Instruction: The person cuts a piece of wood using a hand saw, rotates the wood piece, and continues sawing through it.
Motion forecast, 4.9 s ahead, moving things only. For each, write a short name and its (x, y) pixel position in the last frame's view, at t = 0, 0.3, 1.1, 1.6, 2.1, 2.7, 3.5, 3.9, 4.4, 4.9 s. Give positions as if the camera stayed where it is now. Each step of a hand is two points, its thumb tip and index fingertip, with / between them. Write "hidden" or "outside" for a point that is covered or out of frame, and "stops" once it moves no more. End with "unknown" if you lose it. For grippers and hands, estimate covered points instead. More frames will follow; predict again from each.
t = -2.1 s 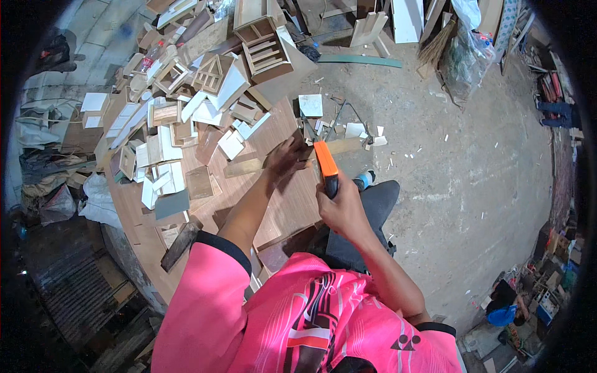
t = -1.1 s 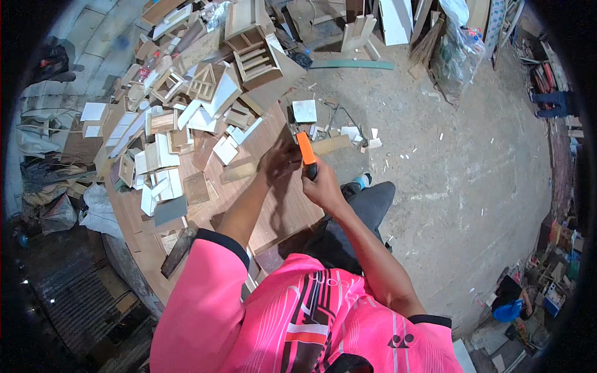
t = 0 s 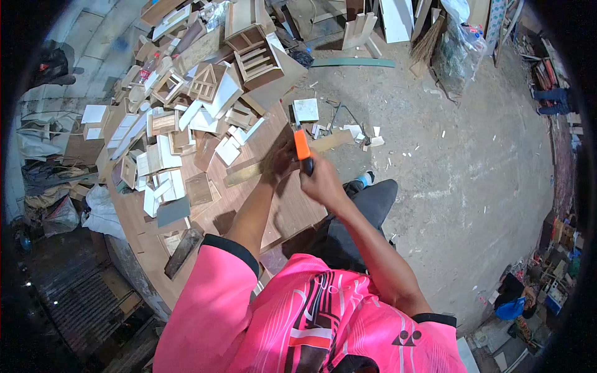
hand saw with orange and black handle: (300, 141) (318, 183) (308, 197) (328, 196) (305, 154) (315, 169) (316, 168) (313, 159) (295, 140) (299, 135)
left hand: (299, 163)/(299, 147) (295, 164)/(290, 148) (287, 160)/(287, 145) (294, 166)/(290, 150) (298, 166)/(297, 153) (301, 160)/(300, 145) (301, 164)/(299, 148) stops
right hand: (305, 175)/(305, 167) (325, 234)/(324, 222) (310, 254)/(317, 226) (335, 260)/(336, 241) (311, 195)/(312, 186) (320, 218)/(321, 202) (318, 212)/(323, 203) (319, 206)/(322, 197) (301, 172)/(300, 162) (298, 159)/(301, 151)

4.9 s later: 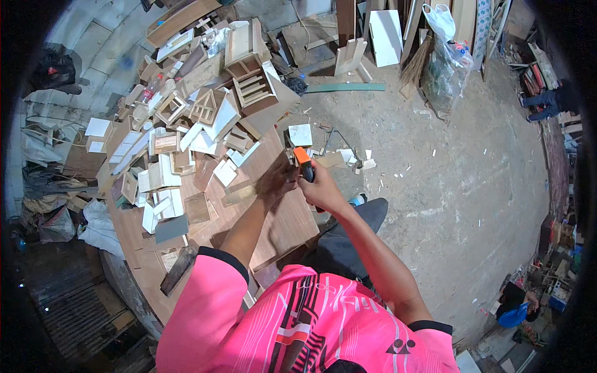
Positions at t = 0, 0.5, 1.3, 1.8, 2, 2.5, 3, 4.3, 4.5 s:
hand saw with orange and black handle: (300, 155) (313, 167) (303, 168) (302, 173) (301, 192) (314, 211) (316, 223) (314, 196) (313, 195)
long narrow wooden strip: (285, 178) (288, 198) stops
left hand: (298, 184)/(299, 170) (307, 203)/(309, 187) (300, 174)/(295, 173) (301, 172)/(296, 174) (295, 172)/(291, 174) (294, 170)/(292, 176) (296, 169)/(290, 179) (299, 175)/(291, 178) (301, 174)/(294, 177)
right hand: (299, 176)/(302, 169) (309, 164)/(309, 164) (297, 186)/(300, 179) (298, 195)/(301, 190) (300, 221)/(305, 215) (312, 256)/(317, 238) (319, 272)/(325, 258) (314, 233)/(319, 220) (312, 232)/(317, 220)

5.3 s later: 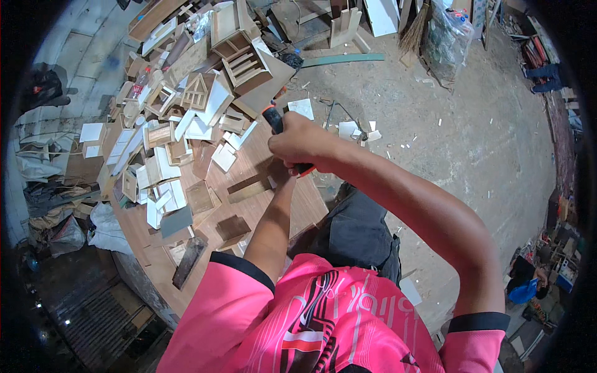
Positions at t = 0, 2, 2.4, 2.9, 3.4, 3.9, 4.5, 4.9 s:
hand saw with orange and black handle: (278, 131) (322, 202) (309, 177) (323, 185) (318, 189) (325, 208) (323, 206) (310, 187)
right hand: (276, 143)/(282, 142) (327, 257)/(331, 230) (317, 217)/(315, 202) (323, 227)/(328, 205) (320, 235)/(324, 207) (333, 266)/(332, 243) (331, 254)/(329, 236) (318, 235)/(316, 212)

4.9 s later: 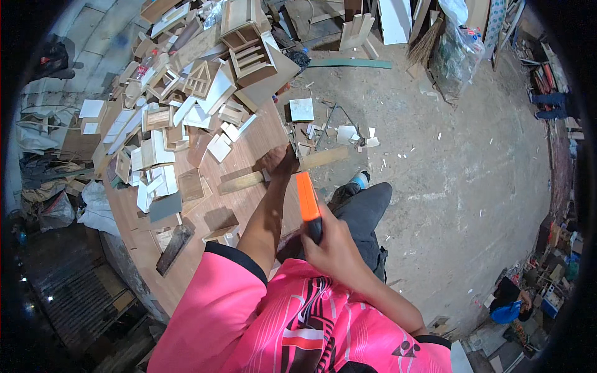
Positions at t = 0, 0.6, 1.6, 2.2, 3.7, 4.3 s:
hand saw with orange and black handle: (304, 184) (311, 178) (309, 165) (308, 171) (307, 156) (301, 132)
right hand: (307, 233)/(308, 210) (310, 216)/(312, 207) (310, 203)/(312, 194) (310, 210)/(312, 192) (305, 184)/(305, 170) (296, 139)/(297, 139)

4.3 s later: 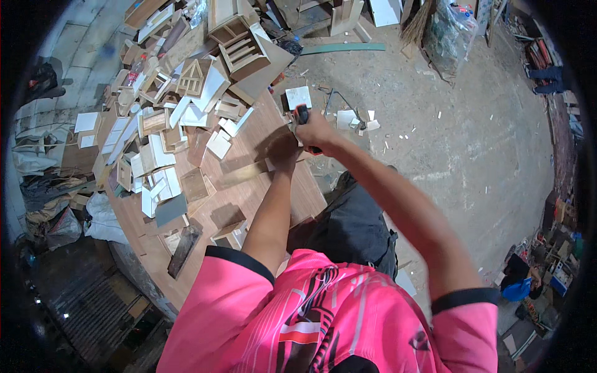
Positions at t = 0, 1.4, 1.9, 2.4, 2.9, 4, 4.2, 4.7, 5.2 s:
hand saw with orange and black handle: (299, 121) (293, 128) (286, 122) (293, 127) (321, 146) (319, 175) (318, 165) (320, 172) (315, 168)
long narrow wooden strip: (285, 162) (286, 158) (282, 159) (286, 157) (293, 154) (290, 153) (289, 153) stops
left hand: (301, 141)/(291, 141) (295, 134)/(285, 139) (294, 137)/(285, 141) (300, 137)/(292, 137) (297, 128)/(291, 136) (300, 130)/(290, 135) (300, 129)/(292, 134) (292, 128)/(286, 135) (298, 128)/(289, 133)
right hand: (295, 129)/(297, 129) (289, 140)/(290, 132) (284, 133)/(285, 131) (292, 135)/(296, 131) (320, 181)/(322, 171) (322, 229)/(323, 200) (323, 209)/(325, 197) (322, 212)/(325, 203) (318, 206)/(320, 194)

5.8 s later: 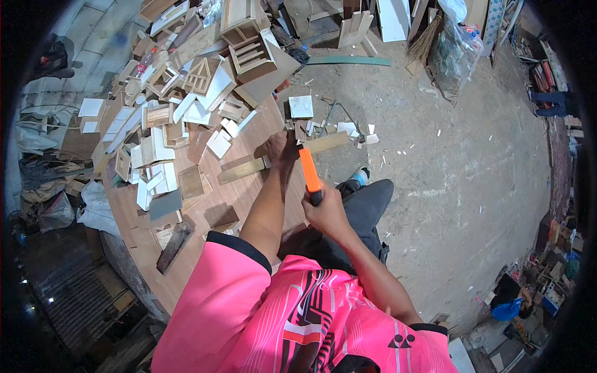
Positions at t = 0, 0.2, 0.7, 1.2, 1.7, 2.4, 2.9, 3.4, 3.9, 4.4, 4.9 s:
hand saw with orange and black handle: (307, 160) (310, 168) (306, 152) (306, 146) (305, 154) (303, 160) (304, 153) (307, 154) (305, 147) (312, 153) (310, 158)
left hand: (294, 131)/(289, 140) (290, 131)/(287, 140) (295, 132)/(286, 140) (298, 133)/(288, 139) (296, 134)/(288, 140) (291, 131)/(288, 138) (290, 132)/(286, 139) (293, 131)/(290, 138) (294, 135)/(290, 142) (285, 142)/(288, 134) (277, 161)/(284, 147)
right hand: (306, 203)/(310, 195) (307, 210)/(312, 205) (306, 192)/(310, 187) (305, 183)/(309, 177) (308, 192)/(311, 187) (305, 202)/(307, 193) (305, 194)/(309, 188) (309, 192)/(312, 187) (302, 182)/(311, 169) (309, 182)/(313, 171) (309, 188)/(311, 176)

